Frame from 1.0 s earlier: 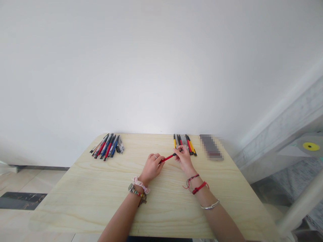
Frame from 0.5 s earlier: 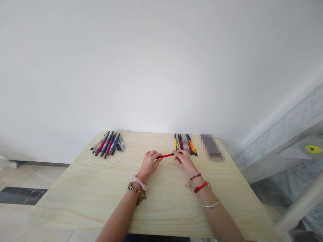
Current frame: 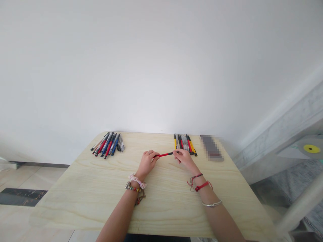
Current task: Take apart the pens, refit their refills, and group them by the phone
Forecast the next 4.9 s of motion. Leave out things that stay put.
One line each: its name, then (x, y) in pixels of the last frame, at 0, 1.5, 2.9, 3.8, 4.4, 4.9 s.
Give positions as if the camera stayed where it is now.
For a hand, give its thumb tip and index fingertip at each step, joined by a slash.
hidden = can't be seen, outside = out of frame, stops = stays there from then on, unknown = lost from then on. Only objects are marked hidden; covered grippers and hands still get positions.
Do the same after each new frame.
red pen with black grip: (166, 155) (167, 154) (168, 155) (172, 153) (171, 152) (175, 153)
left hand: (159, 156)/(160, 155) (160, 156)/(161, 157) (164, 158)/(163, 160) (161, 160)/(166, 159) (160, 157)/(163, 157) (165, 164)/(169, 162)
right hand: (173, 152)/(174, 153) (173, 151)/(171, 151) (177, 147)/(174, 150) (183, 144)/(180, 146) (182, 145)/(179, 146) (178, 148)/(176, 148)

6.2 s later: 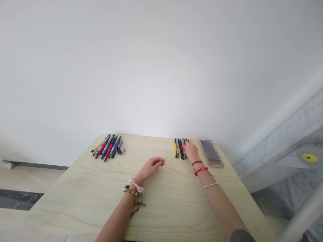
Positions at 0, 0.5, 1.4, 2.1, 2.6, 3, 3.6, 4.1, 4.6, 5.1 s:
clear pen barrel with clicker: (123, 146) (123, 146) hidden (126, 146) (164, 159) (164, 164) (165, 163) (164, 166) (160, 163) (160, 163)
black ink refill: hidden hidden hidden (130, 143) (170, 158) (172, 163) (172, 161) (172, 165) (167, 162) (167, 162)
clear pen grip and tip section: hidden hidden hidden (135, 140) (179, 156) (180, 161) (180, 159) (181, 164) (177, 160) (177, 160)
left hand: (162, 161)/(165, 162) (132, 153)/(133, 150) (125, 148)/(122, 147) (127, 145)/(125, 147) (158, 159)/(161, 161) (162, 163)/(164, 165) (164, 164)/(165, 161) (163, 163)/(162, 172) (158, 158)/(159, 167) (158, 159)/(159, 167)
right hand: (184, 145)/(185, 145) (173, 163)/(171, 165) (169, 171)/(167, 173) (168, 170)/(166, 173) (180, 155)/(179, 165) (181, 155)/(185, 165) (184, 154)/(185, 165) (184, 158)/(186, 169) (178, 162)/(176, 161) (179, 159)/(177, 158)

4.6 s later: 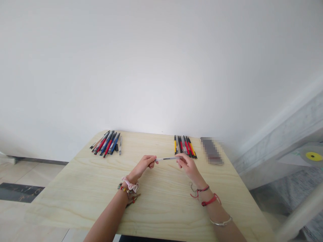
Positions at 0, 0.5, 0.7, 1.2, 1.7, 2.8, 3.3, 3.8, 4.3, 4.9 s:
clear pen barrel with clicker: (158, 160) (159, 160) (159, 160) (157, 158) (154, 156) (157, 157) (149, 153) stops
black ink refill: (167, 159) (167, 158) (166, 158) (167, 155) (164, 151) (177, 154) (173, 159) (171, 160) (168, 158) (166, 156)
clear pen grip and tip section: (176, 157) (176, 157) (177, 156) (181, 153) (183, 150) (186, 155) (182, 156) (179, 157) (175, 159) hidden
left hand: (157, 155)/(158, 164) (157, 155)/(158, 164) (157, 155)/(158, 163) (155, 154)/(156, 162) (152, 152)/(154, 159) (155, 154)/(158, 159) (148, 152)/(149, 153) (152, 154)/(151, 150) (164, 162)/(165, 162) (162, 160)/(163, 161)
right hand: (178, 159)/(176, 158) (178, 156)/(177, 155) (178, 157)/(177, 154) (185, 153)/(184, 151) (187, 151)/(187, 149) (185, 152)/(184, 153) (177, 156)/(177, 157) (175, 157)/(175, 158) (173, 158)/(172, 158) (174, 159)/(176, 161)

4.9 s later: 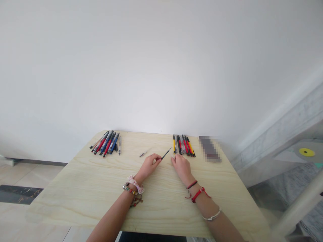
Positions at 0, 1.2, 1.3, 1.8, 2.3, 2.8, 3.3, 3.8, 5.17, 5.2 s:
clear pen grip and tip section: hidden (186, 151) (183, 153) (175, 158) (173, 160) (170, 162) hidden hidden hidden hidden
left hand: (161, 159)/(162, 160) (159, 159)/(161, 160) (158, 159)/(160, 158) (157, 161)/(158, 159) (153, 156)/(153, 157) (155, 157)/(154, 159) (155, 159)/(154, 160) (158, 158)/(161, 159) (153, 153)/(154, 152) (151, 153)/(152, 150)
right hand: (173, 158)/(175, 160) (182, 150)/(182, 152) (180, 152)/(180, 153) (172, 157)/(175, 157) (169, 162)/(168, 163) (171, 162)/(171, 163) (170, 161)/(169, 164) (179, 152)/(177, 150) (174, 155)/(174, 155) (175, 155)/(175, 154)

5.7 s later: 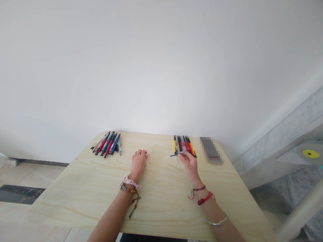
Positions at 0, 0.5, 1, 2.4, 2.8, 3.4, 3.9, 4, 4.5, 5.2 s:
clear pen barrel with clicker: (147, 155) (157, 156) (158, 157) (160, 158) (158, 157) (155, 156) (156, 157) (156, 157) (160, 159) (159, 159)
black ink refill: (174, 155) (176, 153) (174, 154) (169, 157) (167, 154) (164, 153) (165, 154) (165, 154) (168, 157) (168, 159)
clear pen grip and tip section: hidden hidden hidden hidden hidden (184, 151) (184, 150) (184, 150) (178, 154) (177, 158)
left hand: (147, 155)/(147, 154) (155, 157)/(156, 156) (156, 157)/(158, 156) (159, 158)/(161, 158) (158, 157)/(159, 156) (154, 156)/(156, 155) (155, 157)/(157, 156) (156, 157)/(157, 156) (158, 159)/(160, 158) (158, 159)/(159, 158)
right hand: (179, 154)/(179, 154) (182, 153)/(181, 152) (181, 153)/(181, 152) (173, 159)/(173, 157) (176, 159)/(175, 157) (187, 151)/(188, 148) (188, 151)/(189, 148) (188, 151)/(189, 148) (180, 154)/(181, 152) (177, 157)/(177, 155)

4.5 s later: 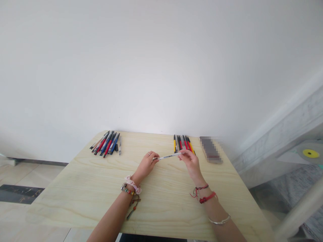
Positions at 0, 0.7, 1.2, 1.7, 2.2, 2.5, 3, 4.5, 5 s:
clear pen barrel with clicker: (159, 159) (159, 159) (158, 158) (158, 158) (159, 159) (158, 160) (160, 158) (169, 167) (169, 168)
black ink refill: (168, 157) (167, 158) (167, 158) (167, 159) (168, 159) (167, 160) (168, 155) (174, 161) (173, 162)
left hand: (158, 159)/(159, 158) (158, 159)/(158, 158) (157, 159)/(158, 157) (157, 159)/(158, 157) (158, 160)/(158, 159) (157, 160)/(157, 159) (160, 160)/(159, 158) (166, 175)/(169, 171) (166, 178)/(168, 173)
right hand: (180, 154)/(180, 151) (177, 157)/(177, 155) (176, 161)/(176, 154) (178, 158)/(178, 161) (179, 157)/(178, 162) (177, 157)/(181, 166) (178, 154)/(178, 157) (173, 162)/(169, 160) (172, 163)/(168, 161)

